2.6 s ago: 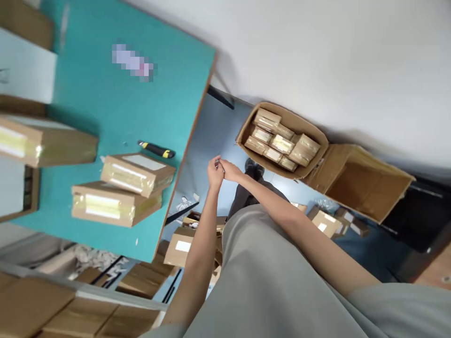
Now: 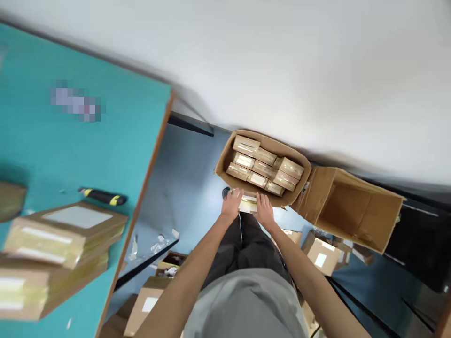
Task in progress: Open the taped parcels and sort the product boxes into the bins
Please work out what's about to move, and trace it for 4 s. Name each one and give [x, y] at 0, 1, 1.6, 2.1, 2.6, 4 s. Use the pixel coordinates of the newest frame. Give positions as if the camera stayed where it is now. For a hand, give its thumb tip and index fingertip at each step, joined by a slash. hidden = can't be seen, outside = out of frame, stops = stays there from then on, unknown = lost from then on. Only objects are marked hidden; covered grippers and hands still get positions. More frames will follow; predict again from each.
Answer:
small taped parcel with white label: [248, 203] [44, 219] [35, 233] [32, 232] outside outside
wide taped parcel with white label: [46, 286] [36, 282] [29, 305] [2, 311] hidden outside
narrow parcel with shiny tape: [67, 234] [67, 234] [67, 234] [40, 258] [26, 253] [3, 250]
tall cardboard parcel with yellow tape: [11, 200] [11, 200] [11, 200] [11, 200] [11, 200] outside
left hand: [234, 209]/[244, 191] [38, 293]/[24, 299] [17, 324]/[24, 317] outside unknown
right hand: [254, 210]/[256, 194] [75, 238]/[69, 206] [59, 248]/[56, 218] [55, 250]/[53, 219] [14, 246]/[20, 211] outside

